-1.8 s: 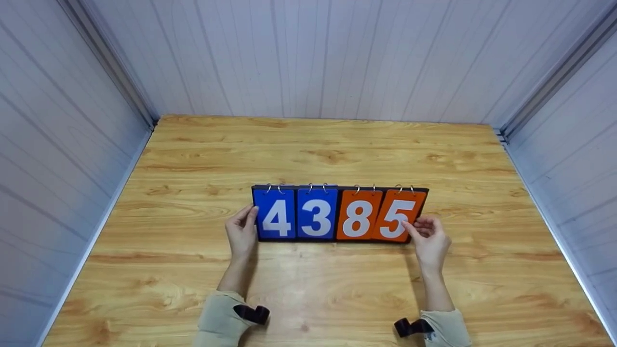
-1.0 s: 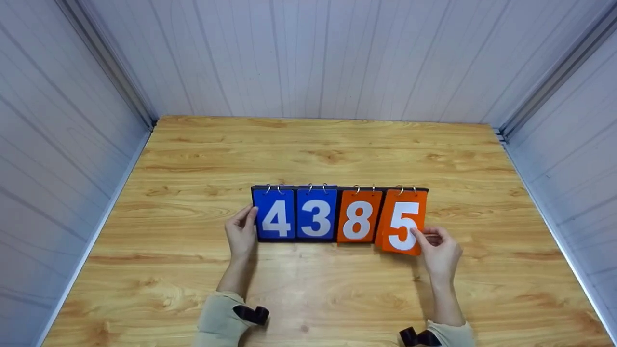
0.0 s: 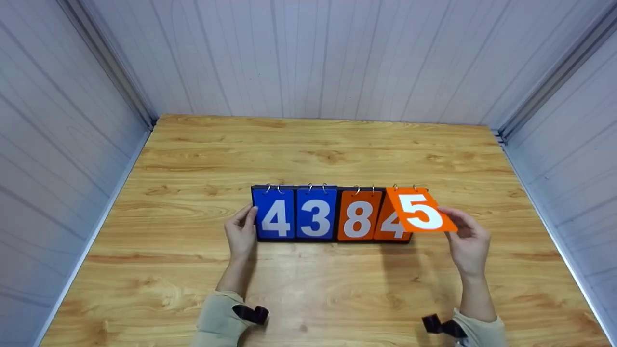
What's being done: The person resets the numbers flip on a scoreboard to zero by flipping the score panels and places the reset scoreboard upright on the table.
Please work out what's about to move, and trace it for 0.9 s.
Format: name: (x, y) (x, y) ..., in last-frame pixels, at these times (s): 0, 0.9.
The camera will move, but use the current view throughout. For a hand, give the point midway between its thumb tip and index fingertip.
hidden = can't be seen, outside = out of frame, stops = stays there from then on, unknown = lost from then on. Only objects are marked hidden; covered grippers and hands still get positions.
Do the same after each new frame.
orange number 5 card: (420, 210) (412, 155)
right hand: (438, 213) (426, 145)

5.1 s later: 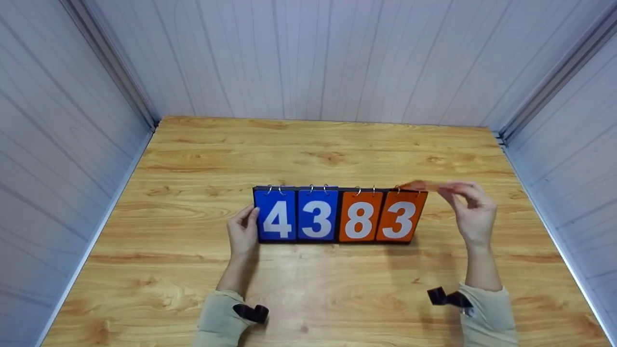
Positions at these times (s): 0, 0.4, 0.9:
orange number 4 card: (426, 186) (422, 162) (406, 156)
right hand: (441, 189) (434, 160) (415, 150)

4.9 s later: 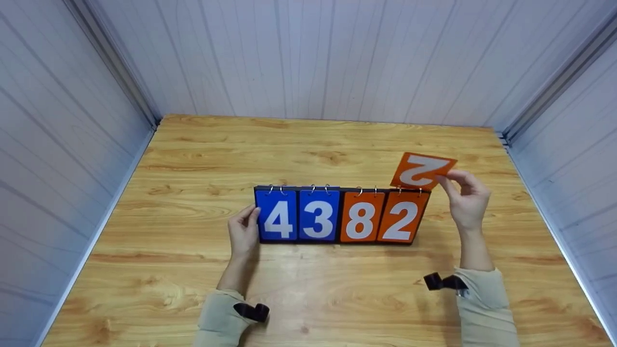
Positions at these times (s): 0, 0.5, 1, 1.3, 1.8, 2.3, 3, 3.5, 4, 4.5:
orange number 3 card: (422, 172) (413, 155) (405, 160) (406, 160) (403, 167) stops
orange number 2 card: (402, 217) (402, 217) (402, 217) (402, 217) (402, 217) (402, 217) (402, 216) (402, 219) (407, 225) (419, 223)
right hand: (438, 174) (427, 149) (423, 157) (419, 164) (424, 171) (421, 204) (409, 217) (409, 224) (416, 224) (435, 229)

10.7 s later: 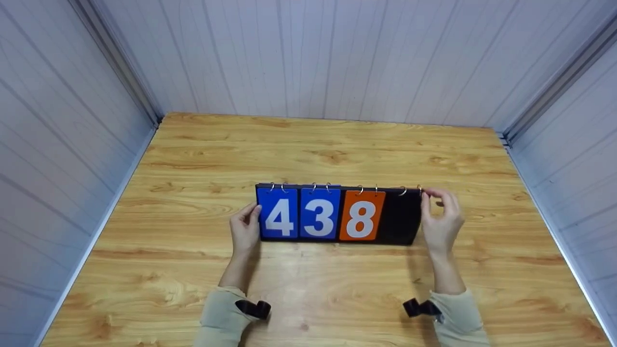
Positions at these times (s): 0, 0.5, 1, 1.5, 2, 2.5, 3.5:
orange number 8 card: (362, 216) (362, 216) (360, 216) (362, 218) (364, 222) (365, 224) (371, 156)
right hand: (421, 190) (382, 215) (368, 220) (372, 223) (379, 224) (384, 231) (385, 149)

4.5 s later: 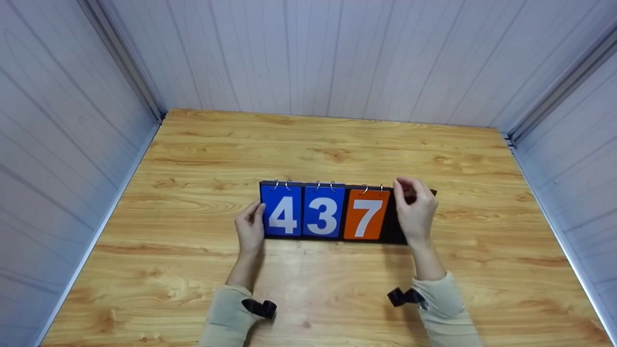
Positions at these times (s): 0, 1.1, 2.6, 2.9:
orange number 7 card: (366, 214) (365, 214) (378, 197) (380, 162)
right hand: (393, 180) (373, 220) (397, 201) (396, 161)

